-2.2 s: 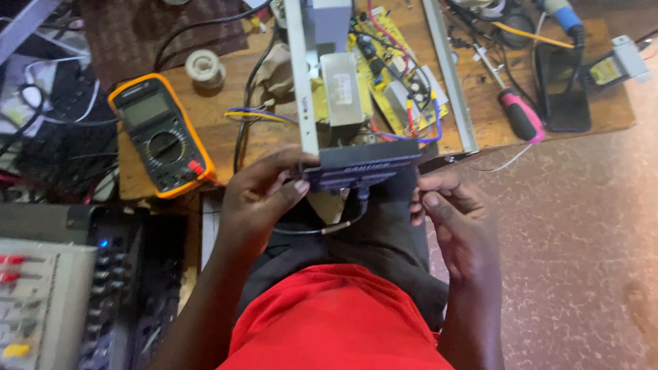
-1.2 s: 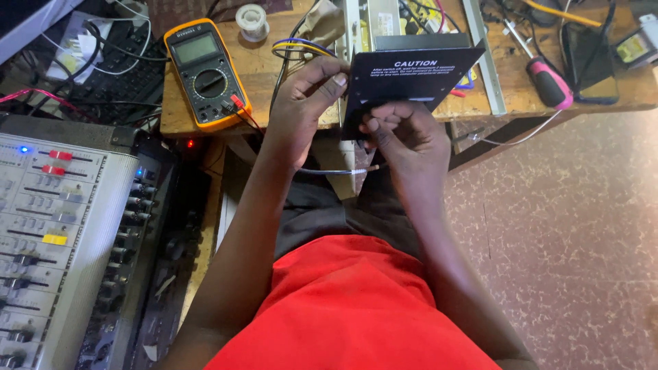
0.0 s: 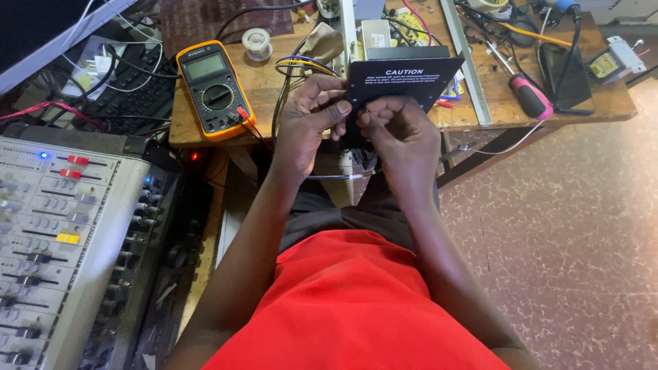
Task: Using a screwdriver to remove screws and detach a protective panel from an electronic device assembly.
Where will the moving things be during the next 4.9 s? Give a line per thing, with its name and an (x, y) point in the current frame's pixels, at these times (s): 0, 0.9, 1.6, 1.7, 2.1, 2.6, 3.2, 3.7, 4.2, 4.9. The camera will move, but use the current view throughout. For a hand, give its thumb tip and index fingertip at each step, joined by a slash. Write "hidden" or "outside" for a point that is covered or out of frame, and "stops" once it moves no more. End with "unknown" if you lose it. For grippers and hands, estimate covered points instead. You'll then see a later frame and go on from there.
right hand: (364, 116)/(372, 110) (357, 107)/(361, 100) (359, 107)/(363, 107) (357, 108)/(364, 108) (360, 105)/(364, 110) (355, 107)/(364, 112) (355, 105)/(363, 108) (351, 103)/(361, 107) (355, 110)/(363, 108) (371, 113)/(375, 111)

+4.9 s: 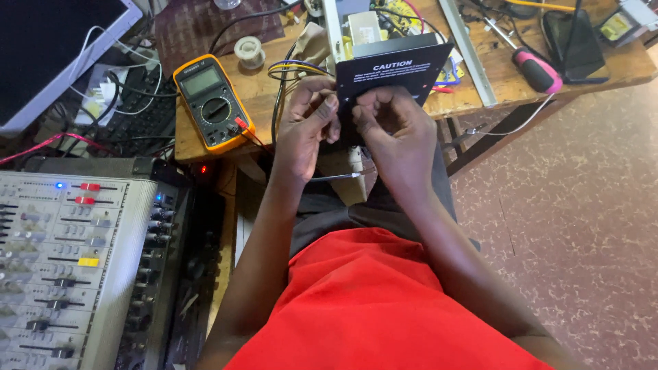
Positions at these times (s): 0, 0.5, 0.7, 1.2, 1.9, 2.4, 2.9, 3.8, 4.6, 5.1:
left hand: (335, 99)/(334, 86) (337, 99)/(337, 84) (337, 99)/(338, 87) (335, 99)/(336, 84) (333, 82)/(333, 78) (333, 89)/(331, 81) stops
right hand: (362, 110)/(366, 107) (361, 110)/(366, 102) (360, 108)/(367, 102) (358, 110)/(362, 105) (353, 112)/(356, 108) (349, 109)/(353, 109) (348, 107)/(354, 111) (345, 106)/(356, 110) stops

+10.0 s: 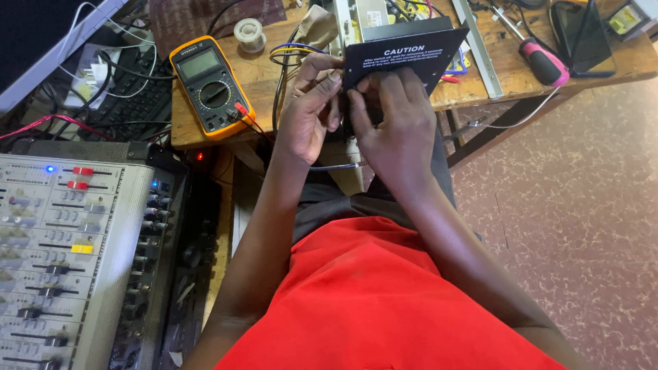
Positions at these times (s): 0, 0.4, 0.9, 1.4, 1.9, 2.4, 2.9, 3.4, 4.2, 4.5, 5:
small dark screw: hidden hidden hidden hidden hidden (366, 96) (365, 95) (363, 95) (357, 88) stops
left hand: (339, 77)/(341, 68) (339, 77)/(342, 69) (339, 80)/(341, 70) (340, 82)/(342, 68) (341, 85)/(343, 68) (340, 88)/(342, 70) (344, 84)/(339, 77) (340, 78)/(342, 71) (350, 81)/(339, 73) (353, 78)/(339, 73) (351, 75)/(346, 66)
right hand: (356, 91)/(367, 92) (353, 88)/(364, 97) (352, 88)/(367, 99) (356, 91)/(366, 96) (360, 89)/(370, 94) (369, 102)/(378, 104) (368, 101)/(377, 103) (367, 99)/(374, 100) (363, 95)/(369, 97) (363, 91)/(369, 93) (362, 90)/(370, 99)

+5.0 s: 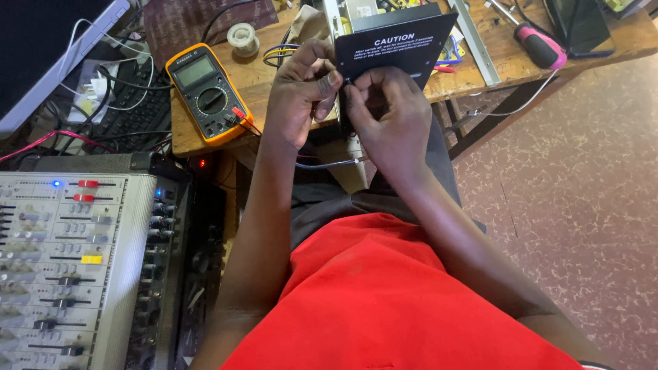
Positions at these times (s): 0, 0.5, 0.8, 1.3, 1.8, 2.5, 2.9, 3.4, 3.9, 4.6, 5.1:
right hand: (354, 86)/(362, 94) (355, 86)/(362, 92) (355, 87)/(363, 93) (354, 85)/(361, 91) (350, 83)/(360, 87) (349, 84)/(360, 90) (348, 90)/(357, 95) (340, 89)/(358, 92) (349, 78)/(360, 90) (346, 82)/(359, 104) (532, 38)/(536, 37)

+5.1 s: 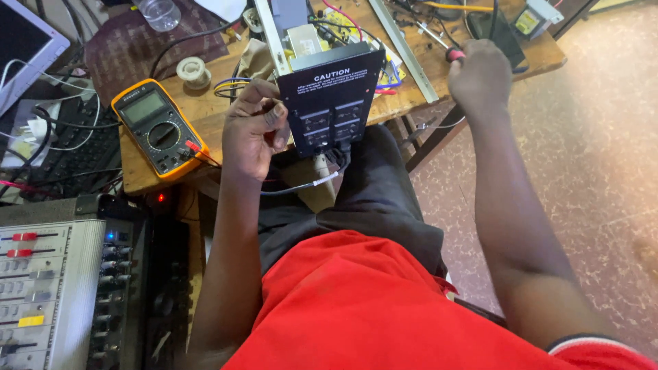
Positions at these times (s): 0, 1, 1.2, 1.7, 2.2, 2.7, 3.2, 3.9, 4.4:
pink and black screwdriver: (456, 57) (449, 52) (451, 53) (361, 131) (325, 213) (320, 205) (322, 204) stops
right hand: (458, 61)/(461, 60) (452, 64)/(445, 53) (454, 60)/(445, 42) (366, 125)/(343, 106) (328, 195)/(311, 195) (322, 189)/(305, 189) (324, 187)/(307, 189) (326, 190)/(313, 177) (317, 168)/(309, 173)

